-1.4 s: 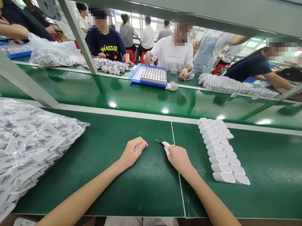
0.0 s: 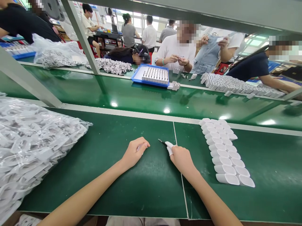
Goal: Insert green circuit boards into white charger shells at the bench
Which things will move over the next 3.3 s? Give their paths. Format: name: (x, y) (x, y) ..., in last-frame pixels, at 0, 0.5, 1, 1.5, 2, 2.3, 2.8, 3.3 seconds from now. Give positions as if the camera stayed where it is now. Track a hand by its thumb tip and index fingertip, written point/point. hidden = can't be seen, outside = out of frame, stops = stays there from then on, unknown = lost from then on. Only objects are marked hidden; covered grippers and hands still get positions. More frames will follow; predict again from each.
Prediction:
black metal tweezers: (163, 143) (162, 143) (161, 145) (163, 143) (167, 140) (167, 140) (159, 147) (181, 153)
right hand: (174, 150)/(173, 154) (173, 150)/(173, 154) (173, 150)/(173, 155) (174, 151)/(172, 154) (176, 151)/(173, 153) (175, 150)/(172, 153) (162, 151)/(156, 153) (183, 158)/(175, 158)

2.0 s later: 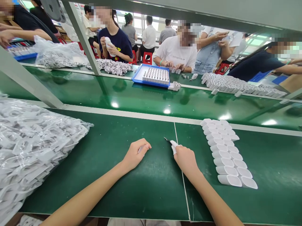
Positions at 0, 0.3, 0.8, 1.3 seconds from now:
black metal tweezers: (168, 141) (168, 141) (161, 148) (183, 154)
right hand: (177, 152)/(175, 155) (176, 152)/(174, 154) (164, 153)/(158, 154) (185, 159)/(177, 160)

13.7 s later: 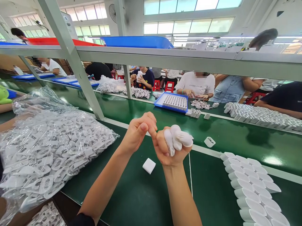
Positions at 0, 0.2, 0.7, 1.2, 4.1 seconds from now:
green circuit board: (181, 134) (181, 134) (181, 134) (181, 134) (211, 156)
left hand: (145, 122)/(155, 133) (145, 122)/(153, 135) (150, 182)/(161, 156) (148, 173)/(156, 162) (179, 159)/(179, 125)
right hand: (177, 134)/(177, 146) (173, 134)/(174, 146) (181, 156)/(177, 144) (192, 174)/(186, 164) (214, 160)/(211, 142)

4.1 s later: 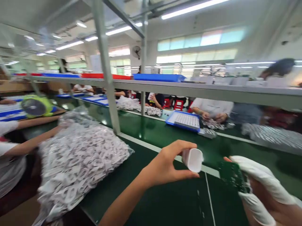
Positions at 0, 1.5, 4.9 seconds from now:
white charger shell: (193, 159) (209, 175) (166, 192)
green circuit board: (234, 176) (196, 179) (166, 190)
left hand: (202, 178)/(199, 146) (191, 176)/(206, 158) unknown
right hand: (238, 183)/(232, 164) (203, 187)/(207, 173) (178, 131)/(187, 151)

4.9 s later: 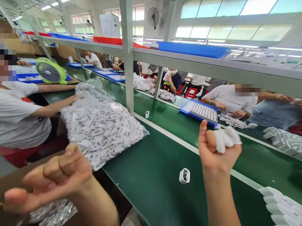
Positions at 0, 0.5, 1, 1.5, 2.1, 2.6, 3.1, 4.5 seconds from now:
white charger shell: (184, 176) (184, 176) (227, 179) (231, 175) (206, 166) (205, 166) (206, 165) (290, 189)
green circuit board: (186, 176) (186, 176) (228, 179) (233, 175) (206, 166) (205, 166) (207, 165) (301, 191)

